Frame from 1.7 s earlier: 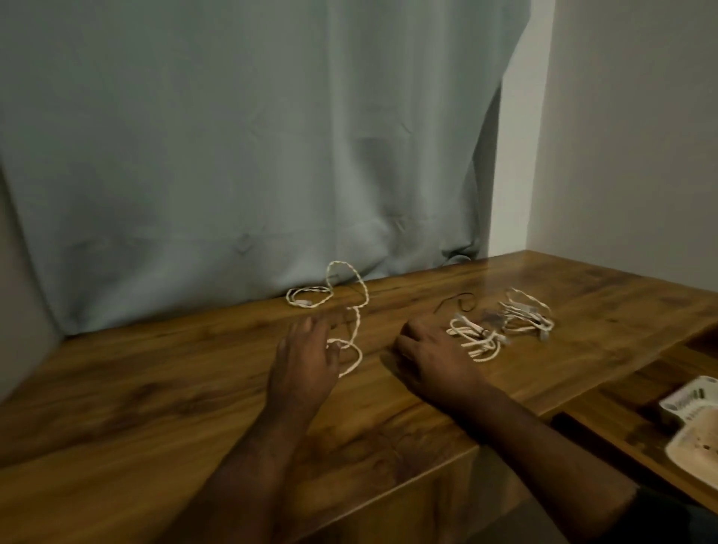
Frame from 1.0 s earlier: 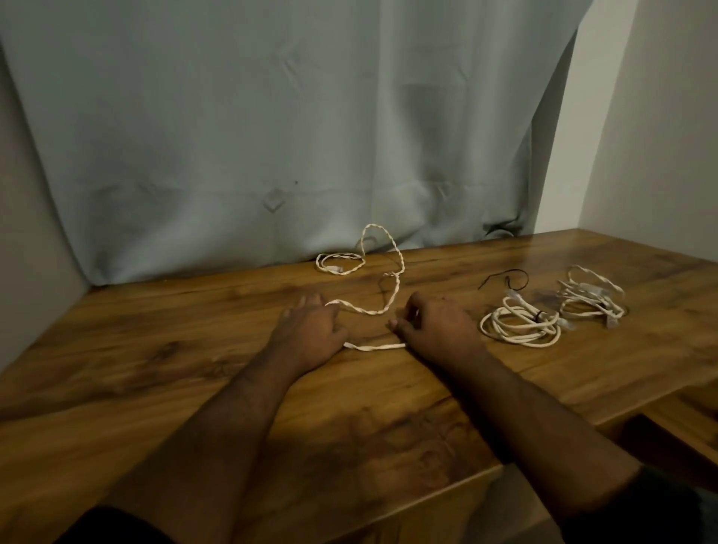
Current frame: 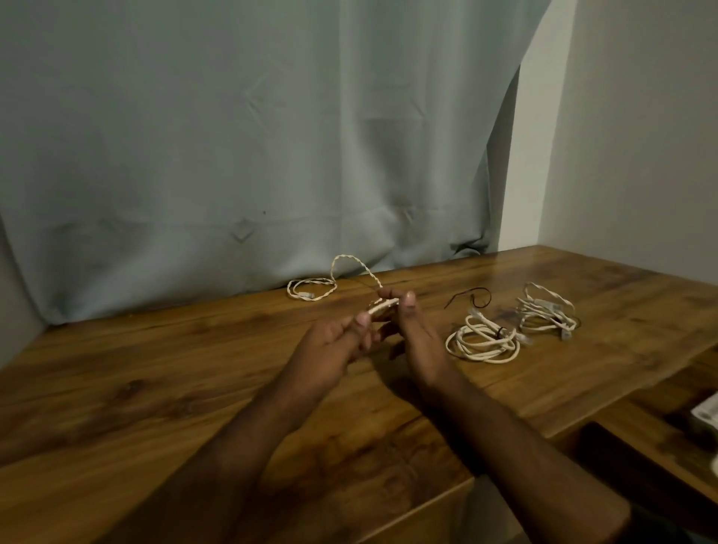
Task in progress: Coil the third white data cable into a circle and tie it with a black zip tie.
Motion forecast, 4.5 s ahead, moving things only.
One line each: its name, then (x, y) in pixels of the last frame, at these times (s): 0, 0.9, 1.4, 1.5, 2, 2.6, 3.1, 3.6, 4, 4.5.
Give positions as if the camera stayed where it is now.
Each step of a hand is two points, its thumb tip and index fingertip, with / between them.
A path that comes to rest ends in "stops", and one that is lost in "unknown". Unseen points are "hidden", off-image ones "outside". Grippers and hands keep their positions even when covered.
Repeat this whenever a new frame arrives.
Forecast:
white twisted data cable: (370, 294) (339, 319) (336, 304) (334, 304) (321, 313) (349, 305) (330, 308) (327, 308) (334, 325) (373, 339)
left hand: (366, 312)/(370, 347) (329, 279)/(354, 321) (386, 341)/(390, 299) (378, 334)/(384, 309) (295, 277)/(310, 295) (354, 335)/(344, 368) (310, 294)/(318, 320) (308, 275)/(319, 262) (302, 259)/(342, 270) (373, 351)/(347, 379)
right hand: (400, 298)/(371, 303) (360, 326)/(356, 365) (374, 326)/(356, 343) (374, 323)/(353, 352) (333, 357)/(342, 366) (345, 344)/(356, 338) (344, 336)/(338, 348) (343, 335)/(322, 342) (327, 358)/(339, 378) (348, 337)/(380, 348)

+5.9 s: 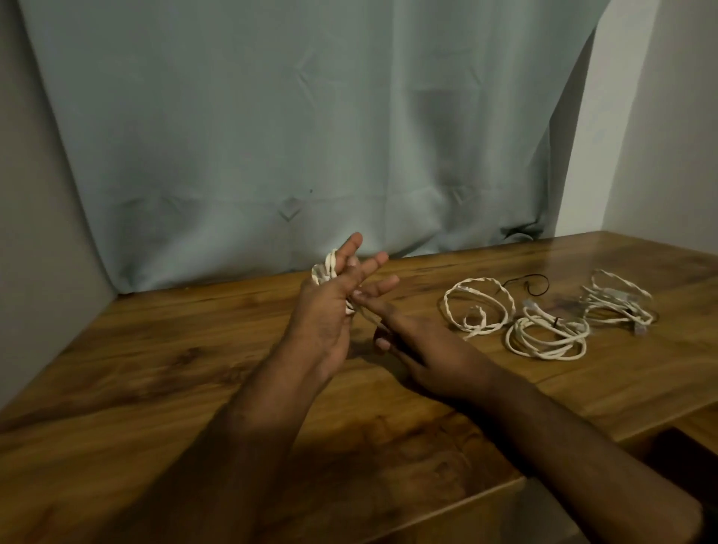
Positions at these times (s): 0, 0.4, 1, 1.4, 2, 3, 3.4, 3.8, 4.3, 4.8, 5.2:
white twisted data cable: (342, 280) (359, 279) (403, 294) (395, 288) (442, 309) (368, 279) (414, 288) (414, 281) (386, 277) (370, 261) (404, 312)
left hand: (363, 263)/(364, 236) (369, 253)/(399, 253) (416, 283)/(426, 292) (399, 246)/(423, 264) (478, 322)/(481, 341) (349, 211)/(357, 228) (441, 312)/(451, 302) (445, 291)/(435, 305) (417, 268)/(421, 284) (375, 233)/(398, 235) (426, 348)/(422, 349)
right hand: (378, 341)/(357, 296) (400, 320)/(410, 338) (417, 298)/(421, 302) (406, 318)/(407, 316) (450, 316)/(456, 301) (388, 339)/(404, 350) (426, 310)/(426, 312) (449, 301)/(443, 313) (422, 293)/(416, 311) (385, 333)/(390, 342) (418, 324)/(422, 327)

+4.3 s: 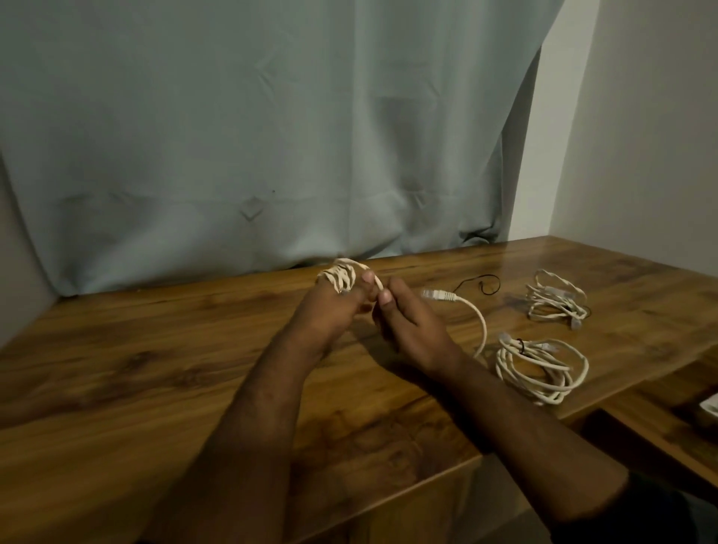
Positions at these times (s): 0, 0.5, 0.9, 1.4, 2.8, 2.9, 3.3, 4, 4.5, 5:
white twisted data cable: (346, 276) (330, 260) (365, 310) (342, 287) (356, 285) (353, 284) (364, 288) (363, 302) (396, 280) (400, 277)
left hand: (376, 267)/(380, 282) (333, 232)/(357, 235) (384, 344)/(381, 345) (385, 289)/(372, 300) (384, 282)/(396, 286) (379, 276)/(392, 286) (385, 264)/(390, 293) (340, 239)/(374, 300) (423, 299)/(391, 286) (402, 280)/(391, 289)
right hand: (380, 291)/(375, 308) (346, 330)/(350, 340) (378, 322)/(382, 324) (361, 324)/(359, 305) (375, 322)/(372, 291) (385, 307)/(383, 275) (391, 283)/(392, 257) (379, 284)/(364, 301) (416, 272)/(405, 281) (410, 277)/(401, 283)

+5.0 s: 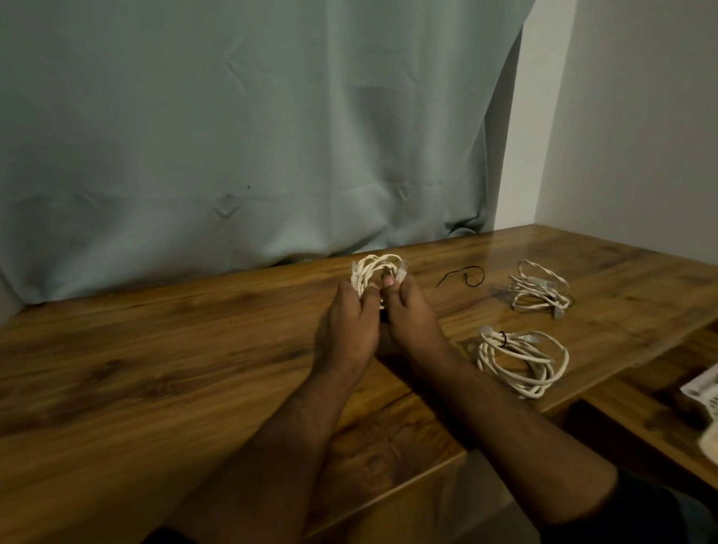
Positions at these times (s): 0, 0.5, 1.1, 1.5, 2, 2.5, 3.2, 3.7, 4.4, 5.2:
white twisted data cable: (378, 273) (360, 272) (376, 268) (351, 269) (360, 298) (374, 298) (357, 295) (321, 269) (382, 298) (382, 296)
black zip tie: (466, 275) (466, 275) (451, 259) (396, 287) (444, 298) (446, 294) (418, 293) (391, 321) (378, 323) (383, 315)
left hand: (378, 276)/(369, 286) (358, 267)/(353, 266) (367, 263)/(366, 262) (344, 270)/(346, 265) (348, 300)/(350, 292) (380, 297)/(381, 296) (345, 293)/(342, 303) (324, 291)/(340, 282) (372, 287)/(380, 293) (367, 293)/(366, 306)
right hand: (388, 272)/(380, 279) (387, 264)/(374, 296) (403, 276)/(430, 282) (396, 309)/(398, 310) (420, 323)/(411, 308) (406, 296)/(401, 287) (396, 297)/(383, 330) (411, 300)/(404, 324) (382, 328)/(384, 340) (384, 327)/(367, 316)

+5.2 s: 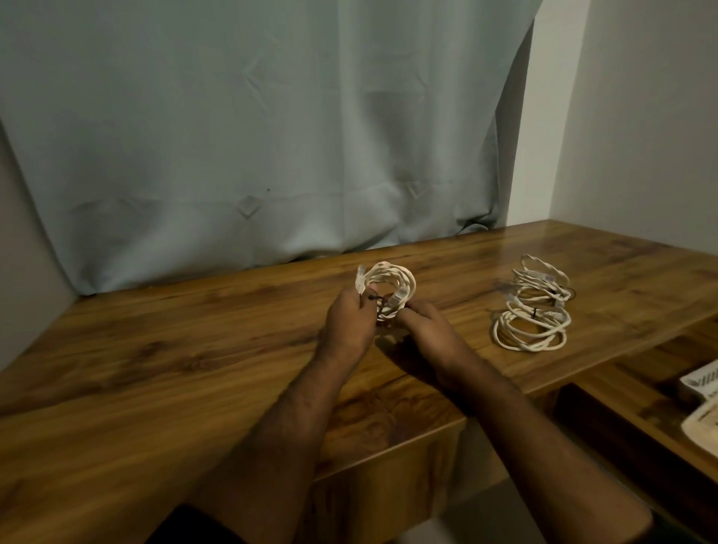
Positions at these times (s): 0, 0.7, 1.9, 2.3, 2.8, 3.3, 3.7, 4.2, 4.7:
white twisted data cable: (387, 288) (419, 285) (332, 267) (395, 280) (415, 307) (402, 300) (388, 292) (401, 291) (402, 297)
black zip tie: (384, 303) (410, 319) (348, 304) (389, 311) (401, 327) (391, 319) (387, 313) (397, 313) (400, 315)
left hand: (373, 285)/(374, 297) (400, 291)/(392, 291) (323, 271)/(336, 275) (385, 289)/(399, 294) (406, 300)/(417, 315) (391, 293)/(398, 294) (382, 292)/(389, 291) (398, 289)/(411, 295) (396, 293)/(416, 302)
right hand: (387, 315)/(373, 305) (401, 291)/(391, 297) (369, 346)/(364, 342) (397, 322)/(395, 323) (410, 311)/(410, 304) (448, 289)/(441, 290) (391, 302)/(387, 300) (396, 298)/(396, 293) (405, 302)/(401, 293)

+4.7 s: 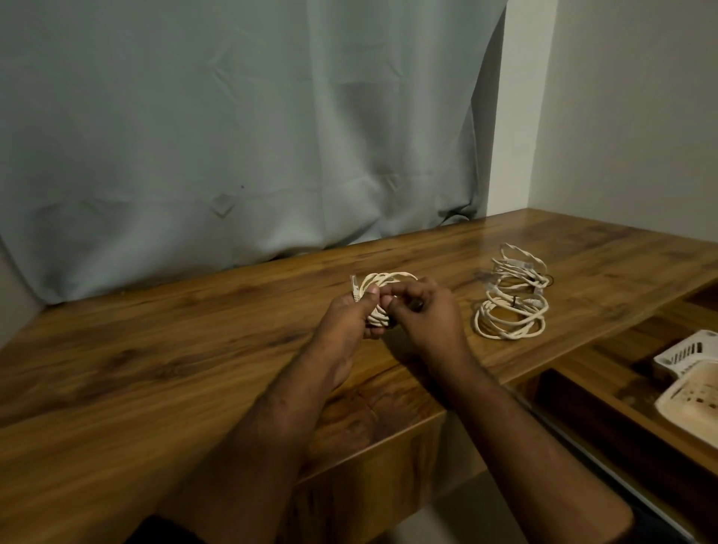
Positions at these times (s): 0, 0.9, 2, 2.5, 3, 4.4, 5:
white twisted data cable: (381, 292) (353, 288) (377, 300) (380, 307) (383, 325) stops
black zip tie: (380, 310) (353, 304) (379, 280) (375, 289) stops
left hand: (375, 288)/(396, 295) (349, 283)/(362, 299) (372, 293)/(375, 293) (371, 288)/(372, 286) (383, 286)/(380, 285) (381, 288)/(385, 292) (377, 287)/(385, 286)
right hand: (385, 296)/(380, 288) (354, 321)/(355, 310) (379, 290)/(380, 292) (382, 295)/(377, 289) (395, 283)/(387, 282) (388, 293)/(384, 287) (386, 297)/(381, 289)

